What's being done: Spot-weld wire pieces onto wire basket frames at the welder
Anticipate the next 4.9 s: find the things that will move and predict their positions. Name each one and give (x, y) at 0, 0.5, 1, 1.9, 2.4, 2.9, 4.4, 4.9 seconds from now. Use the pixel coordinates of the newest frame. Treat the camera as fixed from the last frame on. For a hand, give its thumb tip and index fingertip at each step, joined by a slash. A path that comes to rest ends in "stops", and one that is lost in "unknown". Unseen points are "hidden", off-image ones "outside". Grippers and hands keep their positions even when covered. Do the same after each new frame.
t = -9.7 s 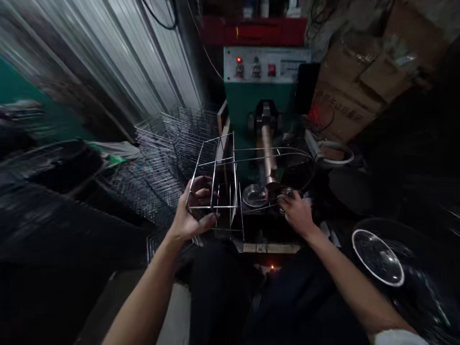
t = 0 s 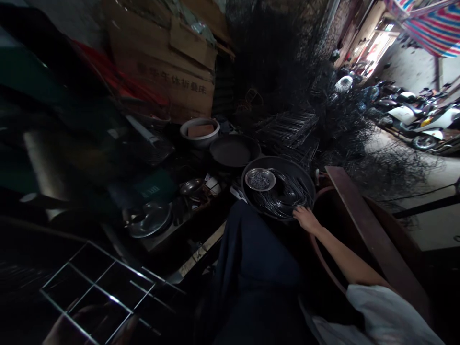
wire basket frame: hidden hidden (84, 297) (80, 283) (109, 257) (109, 252) (107, 246) (109, 247)
curved wire piece: hidden (288, 177) (247, 193) (146, 234) (152, 226) (152, 219) (145, 210) (152, 205)
right hand: (296, 217)/(294, 217) (300, 179)/(304, 180) unknown

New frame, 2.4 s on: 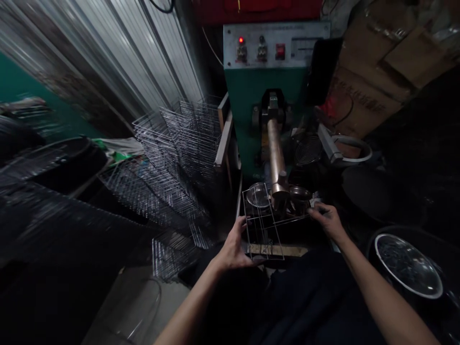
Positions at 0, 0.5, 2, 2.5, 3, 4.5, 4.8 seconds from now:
wire basket frame: (262, 223) (263, 218) (262, 212) (260, 212) (262, 213) (265, 229) (266, 229)
curved wire piece: (286, 219) (286, 213) (293, 205) (295, 204) (296, 205) hidden hidden
left hand: (262, 260)/(251, 218) (263, 252)/(252, 213) (263, 242)/(252, 205) (264, 238)/(252, 205) (265, 238)/(255, 206) (260, 266)/(250, 222) (260, 265)/(252, 221)
right hand: (308, 209)/(319, 218) (306, 203)/(316, 212) (410, 342)/(407, 339) outside/(413, 339) unknown

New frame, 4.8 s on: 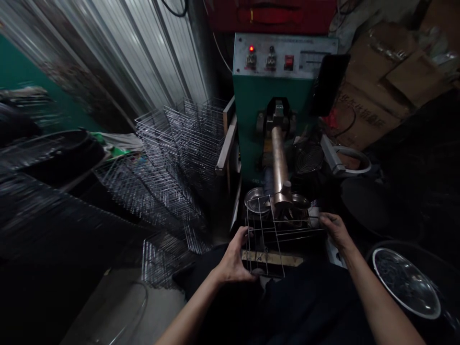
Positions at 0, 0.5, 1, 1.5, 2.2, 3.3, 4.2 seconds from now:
wire basket frame: (264, 238) (265, 236) (266, 235) (250, 270) (266, 246) (266, 239) (264, 231)
left hand: (257, 275)/(250, 228) (258, 271)/(252, 227) (261, 273)/(255, 229) (214, 334)/(237, 241) (262, 282)/(252, 241) (262, 269)/(253, 230) (262, 264)/(255, 232)

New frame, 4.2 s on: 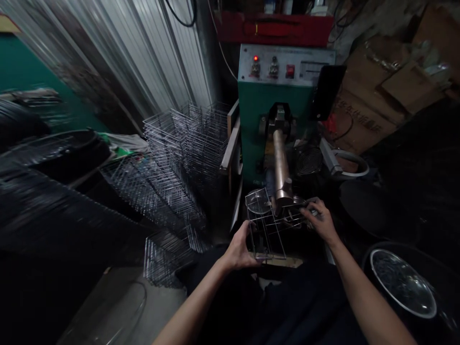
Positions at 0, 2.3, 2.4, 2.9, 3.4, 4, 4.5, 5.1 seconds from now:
wire basket frame: (265, 228) (274, 343) outside outside outside outside outside outside
left hand: (262, 259)/(256, 229) (253, 252)/(255, 247) (253, 247)/(259, 242) (264, 237)/(266, 234) (264, 235)/(263, 237) (261, 224)/(264, 224) (263, 220)/(265, 220) (261, 219)/(263, 224)
right hand: (301, 210)/(307, 216) (290, 244)/(289, 235) (298, 247)/(292, 240) (297, 240)/(289, 235) (294, 239)/(288, 235) (292, 226)/(287, 227) (292, 221)/(286, 221) (292, 221)/(288, 225)

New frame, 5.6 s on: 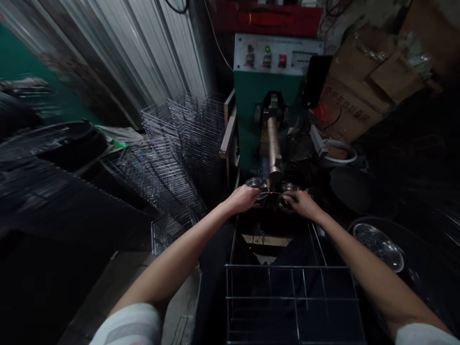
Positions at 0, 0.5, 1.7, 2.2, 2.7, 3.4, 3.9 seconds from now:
wire basket frame: (290, 292) (285, 279) hidden (254, 229) (246, 219) (240, 216) (238, 211)
right hand: (284, 197)/(281, 200) (284, 197)/(281, 200) (364, 244)/(367, 244) (366, 252)/(365, 250) unknown

